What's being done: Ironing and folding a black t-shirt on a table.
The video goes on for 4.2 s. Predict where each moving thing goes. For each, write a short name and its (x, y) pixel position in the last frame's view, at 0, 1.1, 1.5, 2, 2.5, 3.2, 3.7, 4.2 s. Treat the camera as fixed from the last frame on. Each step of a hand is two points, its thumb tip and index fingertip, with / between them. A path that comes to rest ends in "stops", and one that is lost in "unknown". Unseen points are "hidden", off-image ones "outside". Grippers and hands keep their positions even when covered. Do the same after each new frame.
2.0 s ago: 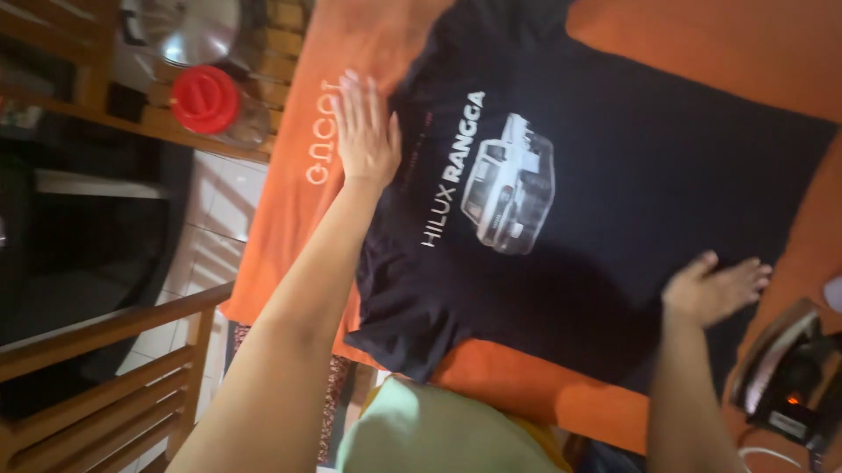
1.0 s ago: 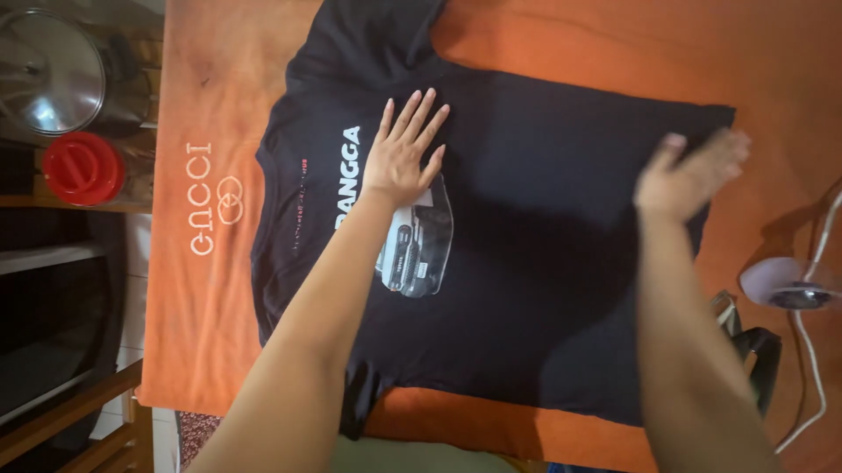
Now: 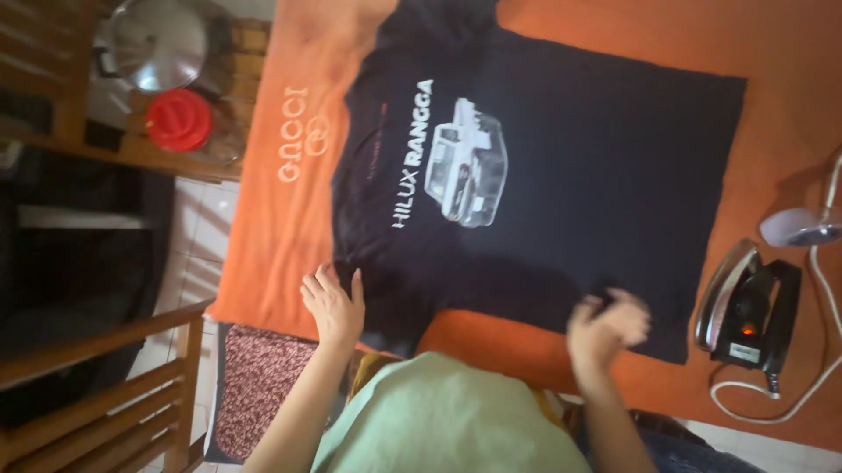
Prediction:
spray bottle with blue nozzle: (805, 230) (805, 230) (805, 230) (805, 230) (805, 230) (805, 230) (706, 215) (537, 225)
left hand: (358, 274)/(330, 267) (361, 332)/(347, 319) (348, 272)/(330, 285) (334, 258)/(315, 248) (354, 221)/(346, 190) (560, 272)/(565, 236) (397, 249)/(373, 226) (350, 253)/(343, 236)
right hand: (586, 302)/(606, 300) (419, 358)/(427, 354) (438, 308)/(445, 322) (457, 300)/(467, 317) (603, 292)/(643, 280) (832, 246)/outside (726, 196)/(745, 161) (510, 212)/(502, 200)

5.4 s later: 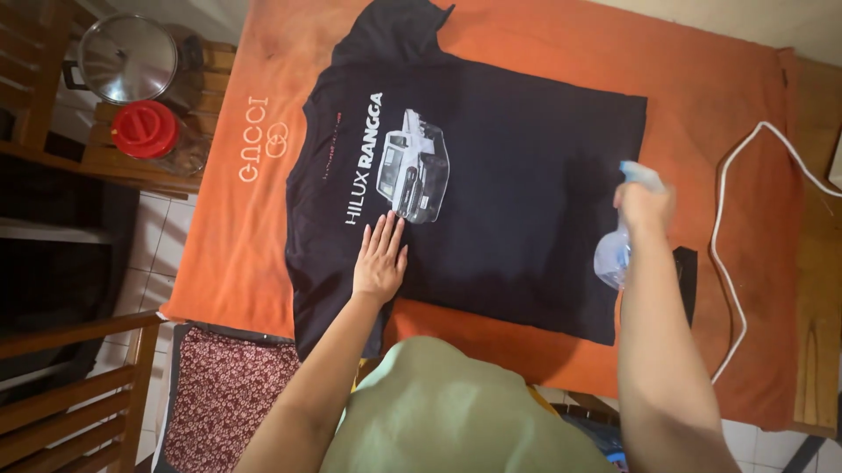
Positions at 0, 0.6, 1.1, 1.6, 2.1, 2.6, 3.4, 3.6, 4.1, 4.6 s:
spray bottle with blue nozzle: (625, 226) (541, 234) (597, 375) (628, 323) (706, 181) (698, 172) stops
black and silver electric iron: (682, 282) (682, 282) (682, 282) (682, 282) (682, 282) (675, 281) (577, 258) (393, 240) (332, 216) (322, 224)
left hand: (405, 248)/(399, 218) (406, 249)/(400, 218) (409, 247)/(403, 217) (504, 236)/(509, 206) (514, 232)/(514, 199) (516, 233)/(516, 200) (297, 251)/(282, 261) (306, 245)/(288, 260) (309, 248)/(294, 254) (309, 251)/(299, 256)
right hand: (623, 197)/(622, 178) (524, 227)/(525, 213) (581, 357)/(584, 344) (646, 286)/(649, 275) (729, 151)/(801, 155) (653, 292)/(672, 290) (568, 228)/(582, 223) (387, 227)/(405, 209) (322, 209)/(355, 202) (316, 220)/(345, 211)

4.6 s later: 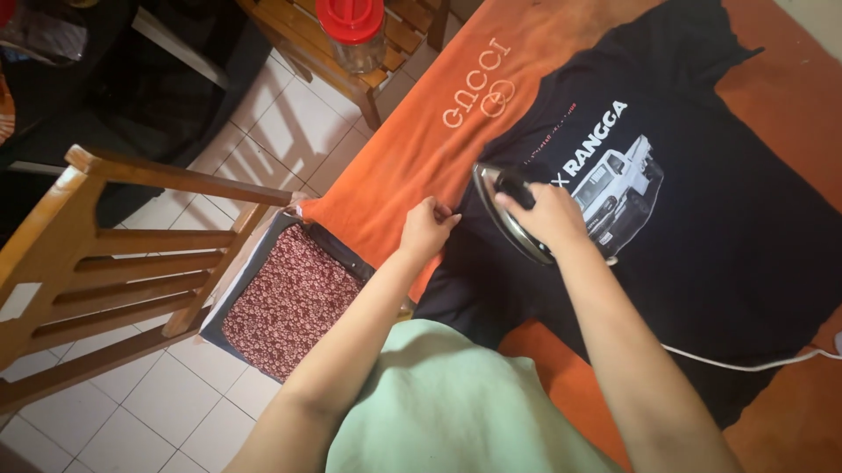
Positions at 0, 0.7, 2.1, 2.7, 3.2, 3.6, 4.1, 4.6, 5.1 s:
black and silver electric iron: (518, 213) (547, 277) (639, 335) (689, 400) (661, 389) (661, 355) (637, 311) (775, 349) (724, 396)
left hand: (457, 217)/(445, 216) (451, 222)/(443, 210) (555, 258)/(565, 225) (555, 259)/(567, 226) (553, 258)/(566, 225) (555, 256)/(568, 224) (557, 241)/(566, 213) (603, 264)/(620, 232) (607, 266)/(624, 234)
right hand: (498, 198)/(523, 202) (525, 269)/(547, 269) (628, 319)/(647, 346) (659, 401)/(674, 409) (620, 392)/(639, 400) (621, 344)/(634, 339) (615, 285)/(632, 297) (782, 319)/(796, 357) (687, 392)/(701, 402)

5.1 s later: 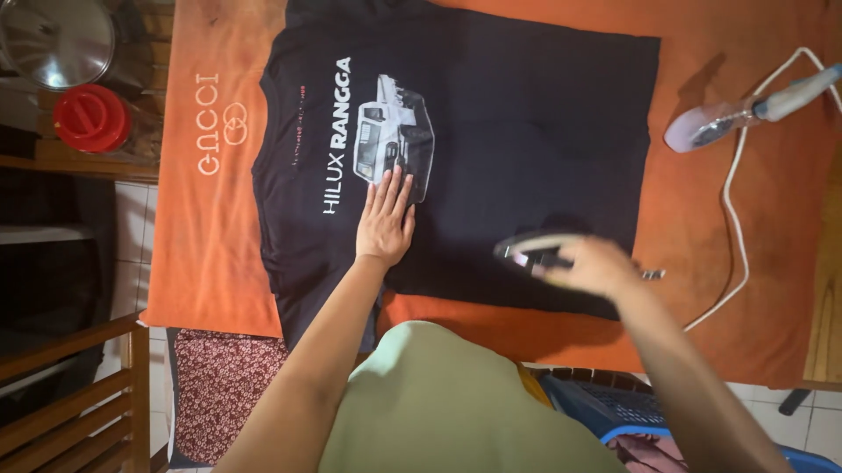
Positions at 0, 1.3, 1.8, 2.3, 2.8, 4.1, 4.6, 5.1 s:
black t-shirt with truck print: (447, 158) (447, 158) (447, 158) (447, 158) (447, 158) (467, 127) (466, 116) (468, 110)
black and silver electric iron: (559, 259) (453, 212) (408, 92) (482, 101) (457, 65) outside outside (301, 72)
left hand: (413, 209)/(407, 174) (342, 195)/(331, 170) (314, 187)/(292, 155) (308, 185)/(287, 153) (303, 80)/(295, 46) outside (277, 42)/(267, 45) (268, 48)/(251, 41)
right hand: (540, 271)/(563, 269) (434, 226)/(454, 208) (378, 88)/(418, 75) (456, 76)/(491, 74) (433, 49)/(472, 50) outside outside (277, 33)/(306, 52)

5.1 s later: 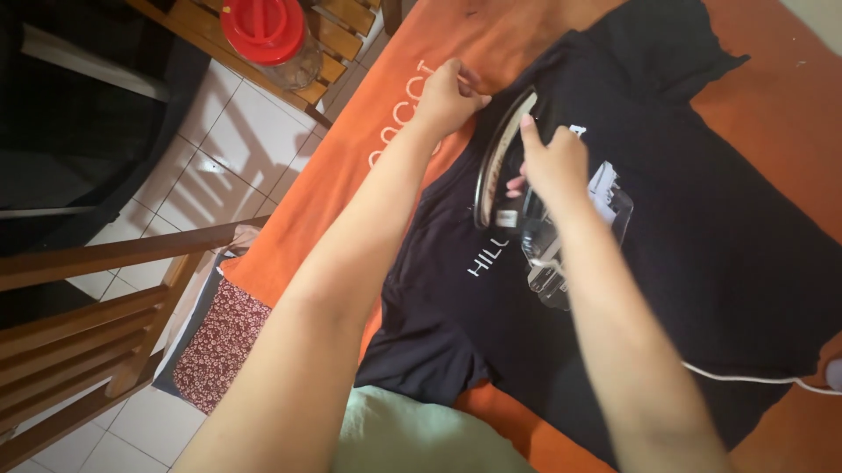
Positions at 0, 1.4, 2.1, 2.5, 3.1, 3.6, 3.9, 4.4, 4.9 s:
black t-shirt with truck print: (638, 269) (648, 278) (656, 300) (653, 307) (635, 302) stops
black and silver electric iron: (516, 164) (490, 230) (466, 335) (446, 343) (502, 366) (605, 246) (668, 243) (619, 386) (621, 423)
left hand: (485, 101)/(472, 83) (407, 292)/(395, 291) (399, 322)/(388, 321) (390, 320)/(381, 319) (399, 301)/(384, 276) (499, 296)/(502, 253) (499, 295)/(503, 251) (497, 297)/(501, 253) (486, 299)/(489, 262)
right hand: (522, 117)/(533, 143) (512, 180)/(512, 206) (434, 312)/(472, 306) (411, 346)/(438, 316) (479, 361)/(510, 334) (588, 219)/(630, 238) (667, 209)/(703, 241) (597, 391)/(615, 397) (608, 411)/(618, 422)

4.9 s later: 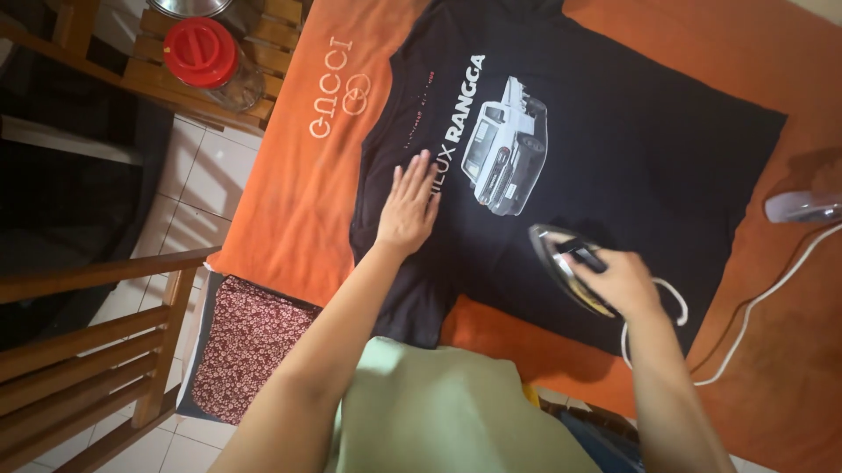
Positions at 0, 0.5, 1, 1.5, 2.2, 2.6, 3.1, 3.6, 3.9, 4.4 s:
black t-shirt with truck print: (559, 177) (569, 186) (567, 182) (567, 183) (565, 177) (568, 176) (568, 171) (574, 168) (577, 176) (573, 190)
black and silver electric iron: (579, 269) (553, 283) (506, 271) (425, 231) (411, 212) (406, 230) (420, 159) (393, 211) (400, 249) (652, 314)
left hand: (437, 198)/(431, 164) (370, 237)/(346, 235) (365, 243)/(350, 254) (358, 238)/(353, 237) (355, 239)/(349, 239) (356, 239)/(346, 239) (357, 237)/(349, 237) (358, 239)/(344, 235) (356, 240)/(339, 233) (384, 245)/(368, 222)
right hand: (563, 259)/(579, 274) (530, 292)/(554, 293) (490, 269)/(505, 257) (396, 221)/(429, 218) (378, 196)/(418, 198) (375, 217)/(406, 210) (415, 109)/(430, 133) (370, 189)/(398, 194) (371, 240)/(397, 232) (639, 286)/(669, 306)

